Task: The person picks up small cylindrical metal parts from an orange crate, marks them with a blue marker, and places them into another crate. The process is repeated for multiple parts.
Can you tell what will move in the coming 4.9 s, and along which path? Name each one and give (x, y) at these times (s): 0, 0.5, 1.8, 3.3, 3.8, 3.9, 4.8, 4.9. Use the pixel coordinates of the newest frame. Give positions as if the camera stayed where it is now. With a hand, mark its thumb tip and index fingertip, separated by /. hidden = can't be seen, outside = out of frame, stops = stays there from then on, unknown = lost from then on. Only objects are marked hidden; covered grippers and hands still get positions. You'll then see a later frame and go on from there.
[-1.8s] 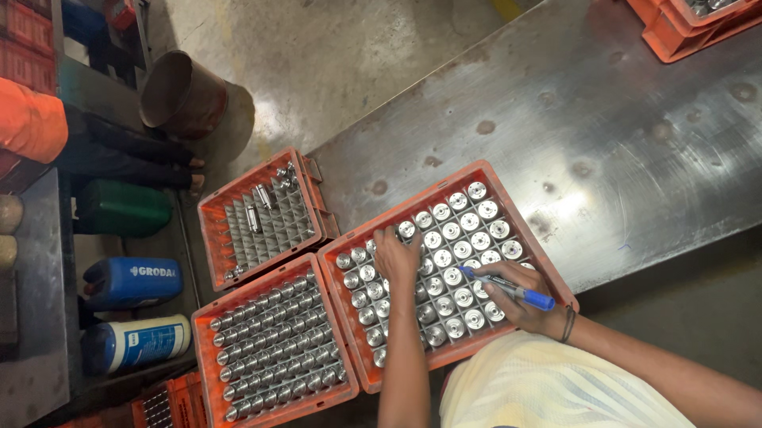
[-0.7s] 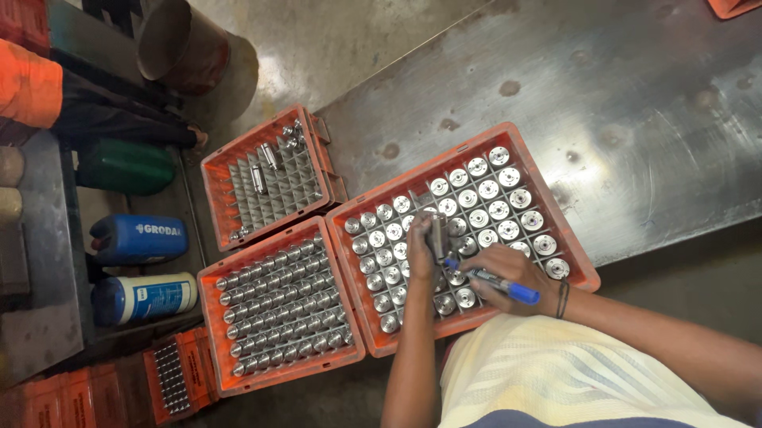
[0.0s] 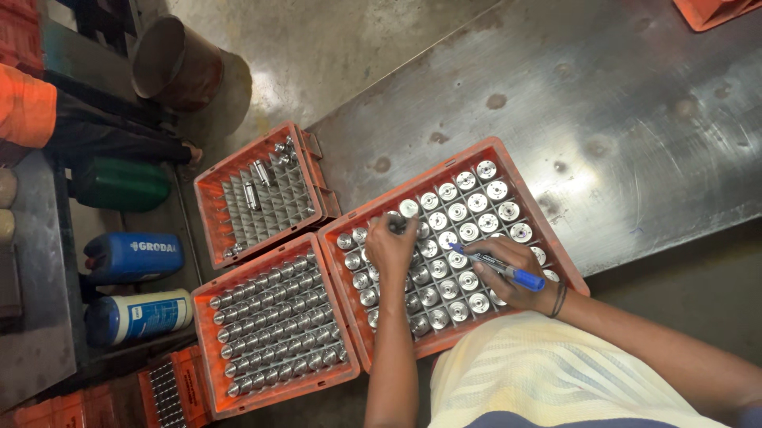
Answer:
blue marker: (499, 266) (503, 272) (505, 251) (501, 279) (514, 261) (514, 262) (507, 280) (504, 287)
steel cylindrical part: hidden hidden hidden (447, 238) (430, 242) hidden hidden hidden
left hand: (419, 221)/(401, 225) (393, 222)/(398, 210) (454, 222)/(427, 216) (437, 217)/(445, 210) (452, 245)/(432, 234) (458, 253)/(435, 242) (437, 231)/(442, 222) (436, 231)/(443, 225)
right hand: (473, 263)/(467, 248) (476, 267)/(469, 253) (474, 244)/(469, 232) (481, 272)/(473, 260) (491, 258)/(484, 244) (491, 258)/(486, 244) (483, 286)/(474, 273) (483, 288)/(474, 275)

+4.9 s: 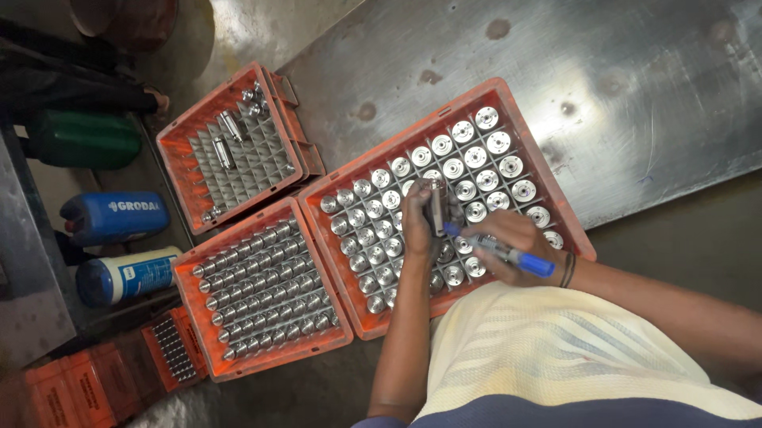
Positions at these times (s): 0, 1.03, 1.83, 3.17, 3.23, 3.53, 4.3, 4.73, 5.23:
blue marker: (501, 248) (514, 236) (488, 260) (486, 252) (481, 266) (482, 261) (481, 261) (476, 257) (482, 243)
steel cylindrical part: hidden (404, 207) (426, 217) hidden hidden hidden hidden hidden hidden
steel cylindrical part: hidden hidden hidden (394, 197) (394, 197) (394, 197) (383, 211) (416, 223) (391, 205)
left hand: (428, 188)/(436, 180) (405, 216)/(400, 195) (415, 199)/(420, 188) (398, 206)/(412, 200) (406, 207)/(411, 201) (408, 211)/(407, 209) (377, 203)/(379, 189) (404, 201)/(409, 192) (402, 210)/(380, 193)
right hand: (478, 249)/(469, 236) (485, 236)/(478, 222) (467, 257)/(458, 246) (460, 263)/(450, 252) (461, 263)/(451, 253) (459, 263)/(448, 251) (460, 256)/(450, 243) (455, 259)/(446, 244) (455, 245)/(449, 231)

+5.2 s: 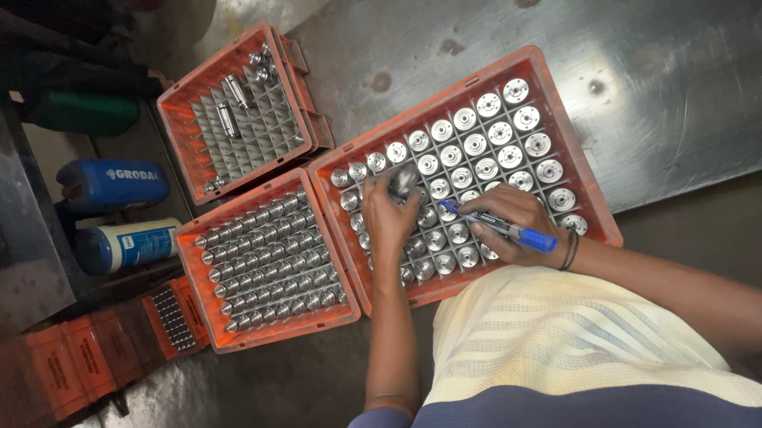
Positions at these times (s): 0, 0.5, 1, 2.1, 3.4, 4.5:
blue marker: (499, 225) (509, 215) (494, 227) (496, 220) (490, 218) (479, 247)
steel cylindrical part: (396, 152) (380, 163) (428, 195) (396, 151) stops
steel cylindrical part: (376, 162) (376, 162) (376, 162) (359, 173) (359, 178) (377, 161)
left hand: (414, 188)/(392, 169) (387, 157)/(365, 146) (406, 172)/(424, 171) (344, 179)/(346, 151) (375, 175)/(356, 164) (347, 179)/(376, 168)
right hand: (471, 226)/(465, 211) (478, 219)/(470, 204) (467, 236)/(459, 223) (470, 221)/(462, 207) (466, 220)/(458, 208) (459, 242)/(447, 230)

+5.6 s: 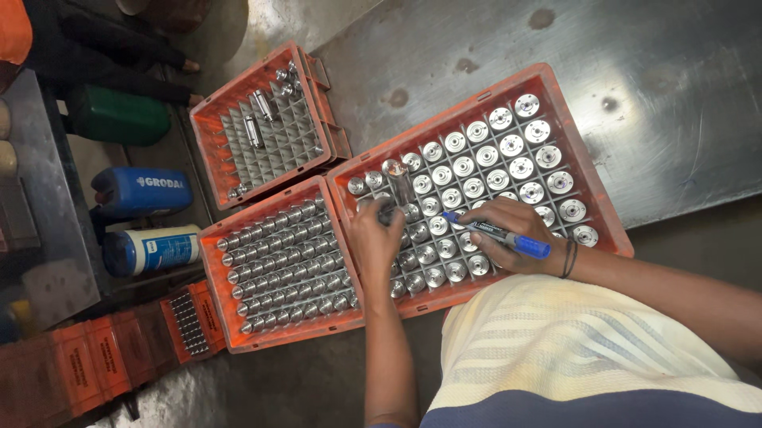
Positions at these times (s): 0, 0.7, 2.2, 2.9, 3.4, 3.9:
blue marker: (498, 233) (481, 263) (477, 248) (489, 245) (493, 237) (472, 265)
steel cylindrical part: (386, 213) (421, 218) hidden hidden hidden hidden
steel cylindrical part: hidden hidden (415, 226) (384, 223) hidden hidden
steel cylindrical part: hidden hidden hidden hidden (364, 232) (413, 228)
left hand: (405, 211)/(389, 199) (396, 198)/(413, 190) (391, 208)/(410, 198) (394, 221)/(373, 215) (376, 230)/(354, 220) (386, 209)/(402, 196)
right hand: (473, 237)/(464, 223) (460, 257)/(449, 243) (456, 259)/(446, 247) (467, 250)/(455, 239) (468, 240)/(457, 226) (454, 263)/(440, 249)

